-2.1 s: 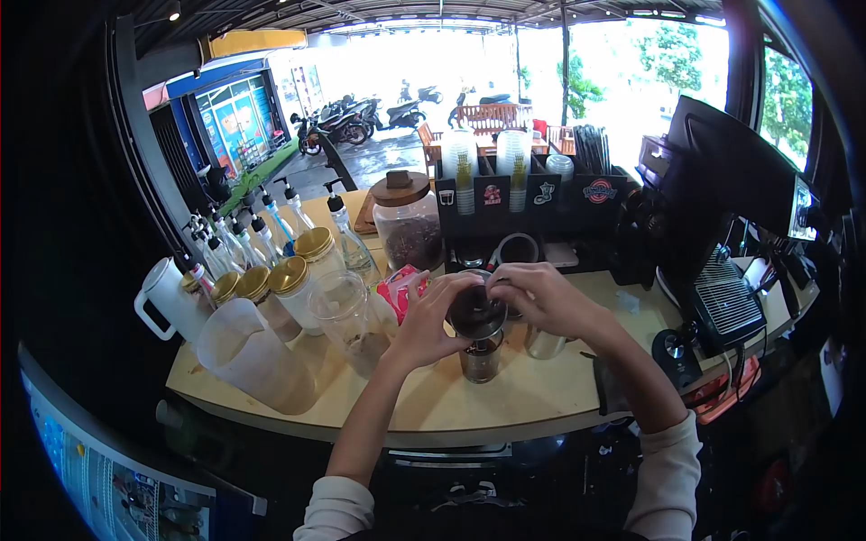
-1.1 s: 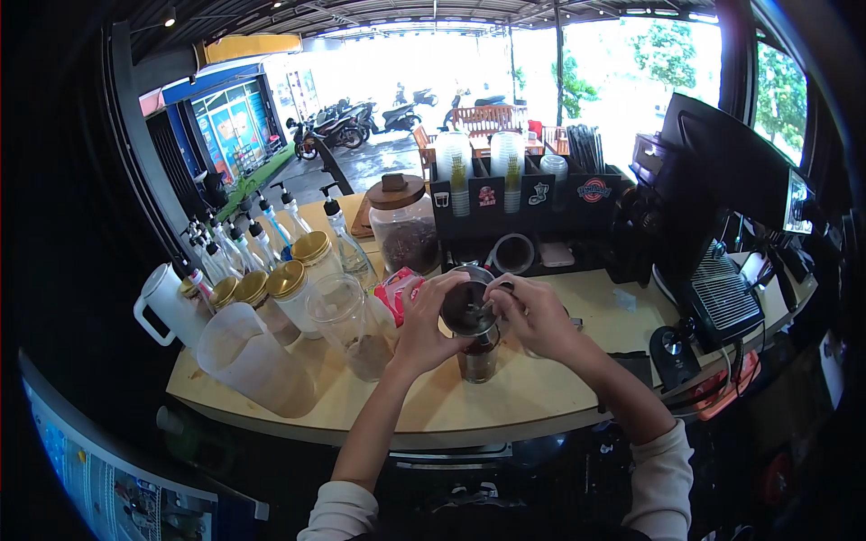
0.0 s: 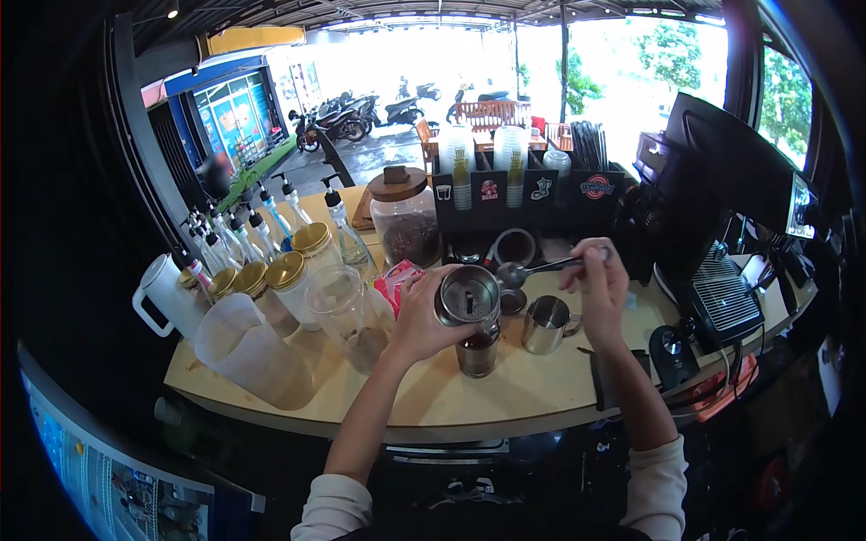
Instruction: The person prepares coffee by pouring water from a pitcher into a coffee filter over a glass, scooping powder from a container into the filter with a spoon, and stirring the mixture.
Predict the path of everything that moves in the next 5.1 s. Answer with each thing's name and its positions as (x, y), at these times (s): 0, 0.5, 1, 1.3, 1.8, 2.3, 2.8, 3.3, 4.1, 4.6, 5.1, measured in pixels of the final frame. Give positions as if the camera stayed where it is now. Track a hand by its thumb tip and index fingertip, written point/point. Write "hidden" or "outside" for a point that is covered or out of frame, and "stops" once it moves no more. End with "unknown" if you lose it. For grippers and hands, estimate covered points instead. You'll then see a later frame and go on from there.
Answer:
metal spoon: (549, 266) (520, 346) (513, 358) (511, 365) stops
small steel pitcher: (545, 325) (545, 325) (545, 325) (545, 325) (546, 313) (532, 260) (515, 264) (517, 264) (499, 249) (510, 256) (547, 314)
right hand: (591, 248)/(575, 251) (525, 356)/(522, 345) (529, 381)/(514, 372) (579, 319)/(579, 307) (574, 312)/(576, 320) (573, 258)/(589, 263) (545, 254)/(562, 257) (541, 251)/(558, 253) (515, 234)/(534, 233) (533, 233)/(548, 241) (575, 295)/(585, 304)

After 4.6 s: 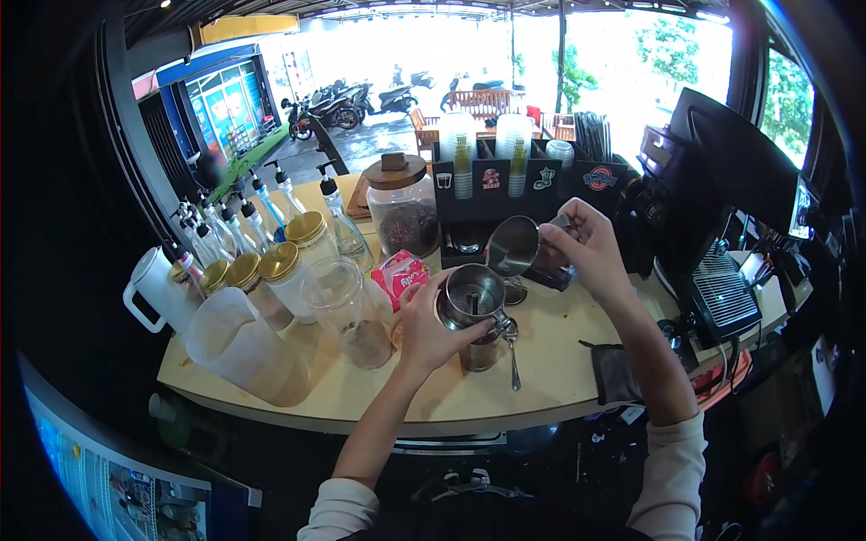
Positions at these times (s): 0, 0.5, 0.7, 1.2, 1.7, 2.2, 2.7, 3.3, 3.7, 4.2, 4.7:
small steel pitcher: (524, 250) (553, 307) (553, 319) (550, 323) (535, 325) stops
clear plastic powder container: (349, 312) (349, 312) (349, 312) (349, 312) (349, 312) (364, 317) (374, 333) stops
left hand: (489, 324)/(459, 272) (485, 325)/(455, 275) (490, 327)/(462, 280) (490, 332)/(454, 276) (374, 338)/(306, 320) (372, 356)/(328, 317) (370, 370)/(333, 323) stops
right hand: (543, 225)/(558, 233) (579, 289)/(590, 297) (580, 306)/(588, 313) (581, 316)/(586, 319) (498, 274)/(504, 256) (347, 315)/(343, 311) (384, 346)/(366, 338) (384, 348)/(367, 340) (373, 354)/(358, 348) (369, 353)/(358, 349) (377, 352)/(364, 348)

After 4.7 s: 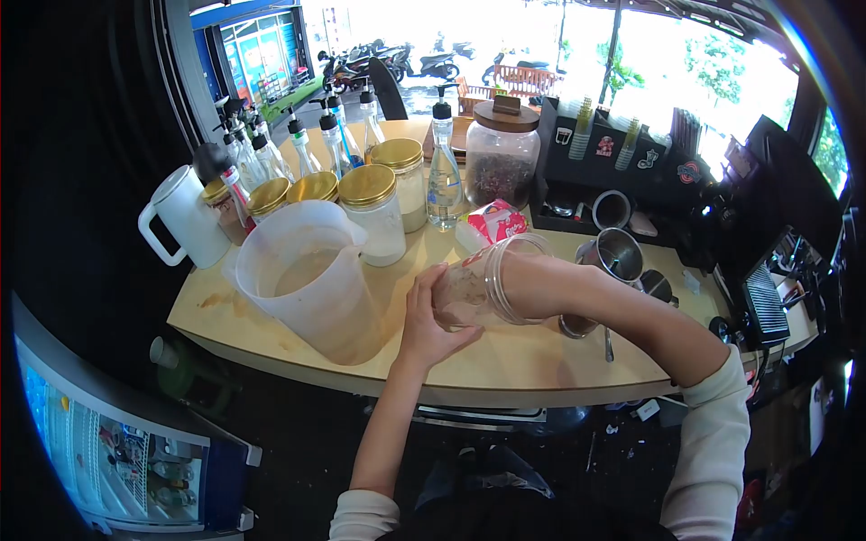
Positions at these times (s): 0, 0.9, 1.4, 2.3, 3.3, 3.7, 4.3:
clear plastic powder container: (489, 284) (480, 280) (463, 265) (441, 253) stops
white plastic spoon: hidden (523, 278) (548, 244) (649, 259) (643, 259) (619, 265) (618, 256)
left hand: (477, 328)/(445, 266) (480, 327)/(443, 270) (475, 319)/(434, 271) (476, 302)/(431, 262) stops
right hand: (501, 304)/(483, 298) (549, 294)/(537, 276) (594, 258)/(580, 241) (683, 262)/(680, 252) (679, 264)/(675, 252) (663, 273)/(657, 258) (659, 277)/(657, 252)

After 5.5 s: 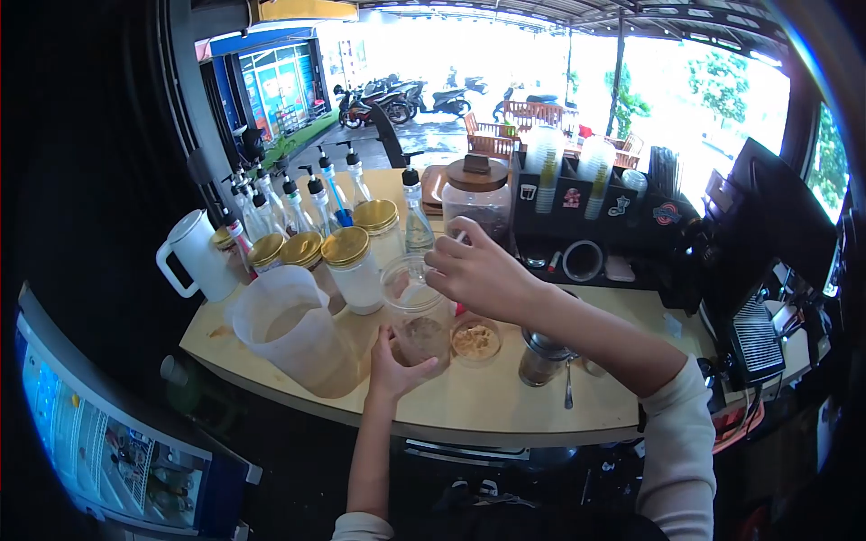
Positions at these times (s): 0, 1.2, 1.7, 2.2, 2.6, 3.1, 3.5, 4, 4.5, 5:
small steel pitcher: (593, 362) (593, 362) (608, 348) (618, 338) (629, 306) (616, 294) (613, 293) stops
white plastic spoon: (436, 275) (428, 325) stops
left hand: (434, 360)/(398, 324) (565, 350)/(546, 290) (568, 359)/(545, 300) (564, 359)/(544, 303) (561, 358)/(534, 304) (565, 359)/(540, 308) unknown
right hand: (451, 284)/(436, 277) (641, 346)/(634, 347) (635, 349)/(632, 357) (647, 329)/(653, 336) (656, 285)/(666, 292) (633, 271)/(646, 273) (626, 269)/(642, 271) (621, 267)/(639, 268) stops

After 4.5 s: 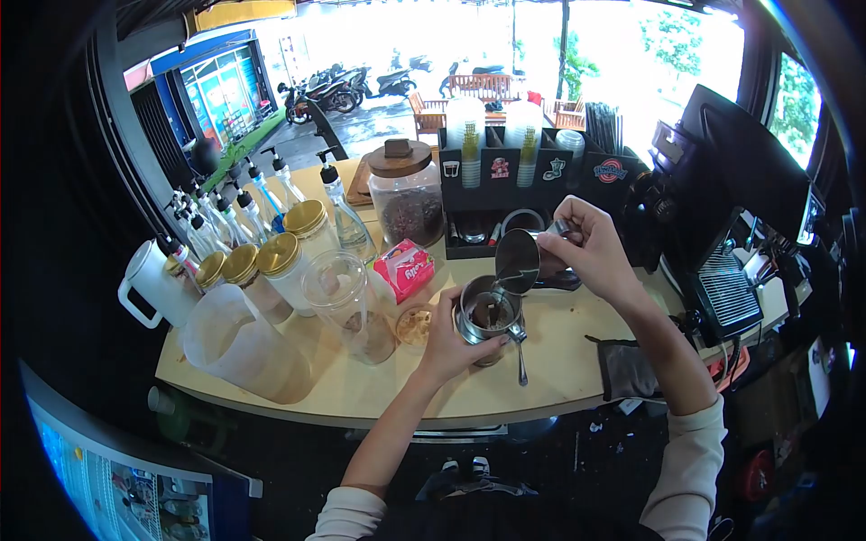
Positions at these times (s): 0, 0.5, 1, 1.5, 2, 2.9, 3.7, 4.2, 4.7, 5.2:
metal spoon: (521, 354) (521, 354) (521, 354) (521, 354) (521, 354) (521, 354) (517, 359) (586, 288) (513, 313) (518, 306)
small steel pitcher: (532, 262) (529, 264) (543, 264) (532, 255) (566, 266) (581, 313) stops
left hand: (505, 341)/(468, 290) (505, 340)/(469, 292) (504, 340)/(469, 292) (505, 340)/(470, 290) (503, 338)/(467, 290) (504, 339)/(467, 289) (503, 340)/(468, 290) (503, 340)/(467, 290) (505, 340)/(473, 284) (497, 338)/(491, 268)
right hand: (539, 238)/(563, 235) (536, 237)/(561, 235) (553, 236)/(575, 235) (539, 228)/(561, 225) (585, 236)/(598, 244) (586, 300)/(587, 294) (532, 359)/(518, 352) (593, 283)/(593, 281) (507, 319)/(506, 308) (529, 323)/(515, 310)

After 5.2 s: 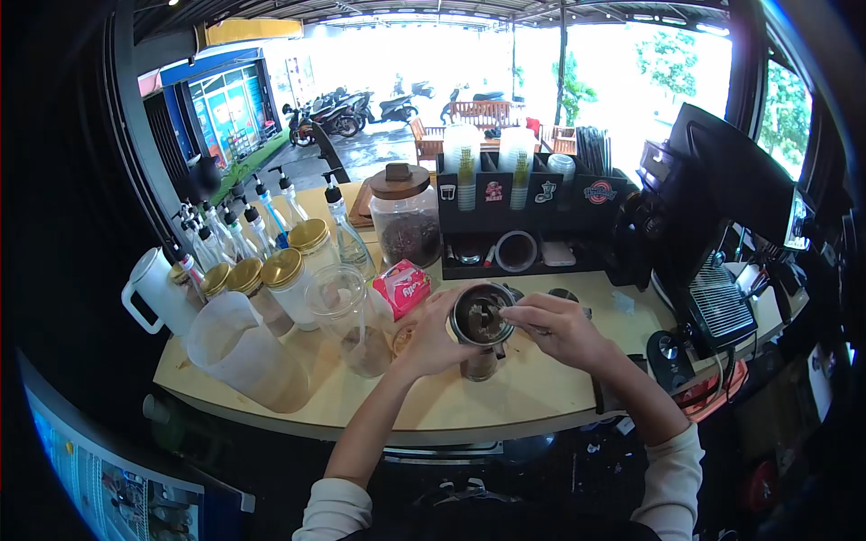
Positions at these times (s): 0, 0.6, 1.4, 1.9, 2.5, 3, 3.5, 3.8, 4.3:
metal spoon: (506, 314) (519, 312) (520, 311) (514, 308) (509, 325) (523, 307) (514, 303) (510, 309) (507, 315)
left hand: (488, 348)/(482, 282) (490, 343)/(493, 277) (492, 342)/(494, 278) (487, 341)/(488, 277) (489, 334)/(470, 272) (486, 334)/(472, 273) (485, 343)/(479, 281) (480, 343)/(476, 279) (489, 336)/(466, 276)
right hand: (518, 332)/(504, 319) (521, 318)/(514, 313) (522, 317)/(516, 315) (518, 313)/(511, 306) (513, 337)/(510, 324) (527, 308)/(519, 306) (523, 300)/(513, 299) (517, 303)/(509, 304) (512, 312)/(505, 307)

